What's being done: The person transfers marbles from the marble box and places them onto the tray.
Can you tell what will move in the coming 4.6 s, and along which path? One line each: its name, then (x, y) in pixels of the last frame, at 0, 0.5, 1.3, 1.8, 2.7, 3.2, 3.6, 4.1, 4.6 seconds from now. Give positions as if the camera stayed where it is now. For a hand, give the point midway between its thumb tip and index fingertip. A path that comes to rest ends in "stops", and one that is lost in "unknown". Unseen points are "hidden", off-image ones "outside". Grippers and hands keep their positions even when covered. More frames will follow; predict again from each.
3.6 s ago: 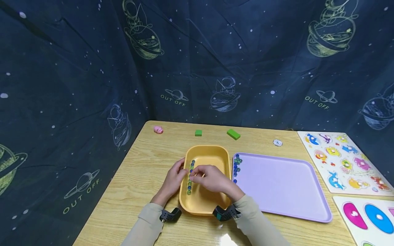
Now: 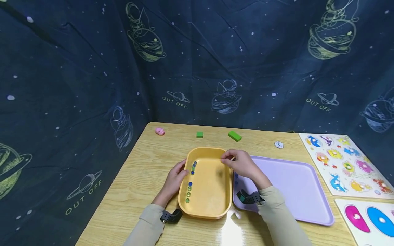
blue glass marble: hidden hidden hidden hidden hidden hidden (213, 173) (248, 166) (248, 173)
right hand: (215, 160) (193, 168) (186, 181) (183, 198) (190, 211) (185, 192) (207, 171) (239, 167) (240, 173)

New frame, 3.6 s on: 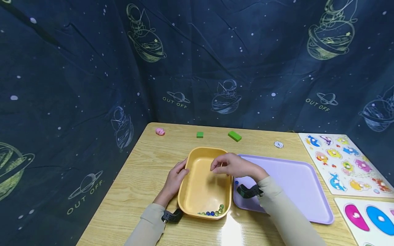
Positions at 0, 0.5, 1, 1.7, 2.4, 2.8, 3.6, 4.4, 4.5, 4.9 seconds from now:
blue glass marble: (214, 172) (248, 166) (248, 173) (243, 170) (243, 170) (243, 170) hidden hidden hidden hidden
green glass marble: hidden hidden hidden hidden hidden hidden (208, 176) (245, 174) (245, 177) (246, 178)
right hand: (207, 171) (239, 167) (241, 173) (196, 180) (187, 208) (189, 210) (202, 176) (239, 173) (240, 177) (239, 177)

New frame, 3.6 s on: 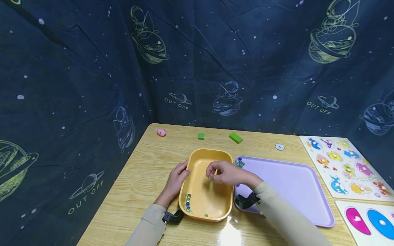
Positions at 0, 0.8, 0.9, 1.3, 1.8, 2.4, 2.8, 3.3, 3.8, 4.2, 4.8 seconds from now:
green glass marble: (209, 178) (246, 176) (247, 178) (247, 180) hidden hidden hidden hidden hidden hidden hidden
blue glass marble: hidden (188, 207) (188, 207) (188, 207) (188, 207) (188, 207) (188, 207) (188, 208) (199, 198) (208, 189) (222, 176)
right hand: (203, 177) (240, 175) (241, 178) (240, 179) (219, 170) (191, 193) (189, 198) (188, 209) (188, 211) (190, 193) (214, 177)

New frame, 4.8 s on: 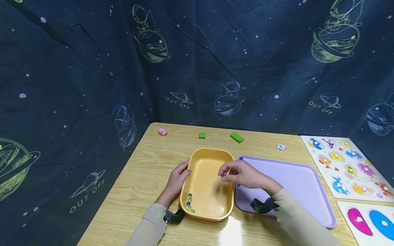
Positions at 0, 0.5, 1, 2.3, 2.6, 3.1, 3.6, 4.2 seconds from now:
blue glass marble: (223, 176) (244, 172) (246, 179) hidden hidden (242, 180) stops
right hand: (215, 177) (236, 173) (238, 180) (206, 178) (194, 187) (185, 197) (185, 204) (186, 210)

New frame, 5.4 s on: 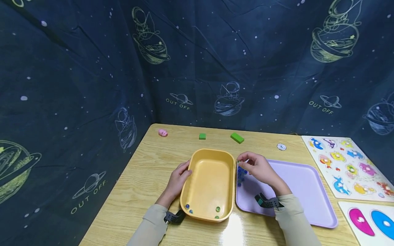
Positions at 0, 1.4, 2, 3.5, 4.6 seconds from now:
blue glass marble: (191, 211) (191, 211) (191, 211) hidden (240, 159)
right hand: (232, 162) (233, 160) (193, 178) (187, 204) (233, 158)

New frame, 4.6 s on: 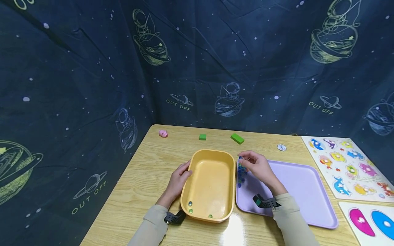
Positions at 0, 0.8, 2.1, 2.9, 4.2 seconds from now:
blue glass marble: (240, 159) (253, 165) hidden hidden hidden
dark green glass marble: (190, 204) (190, 204) (190, 204) (190, 204) (205, 182)
right hand: (233, 158) (246, 164) (200, 177) (186, 205) (199, 182)

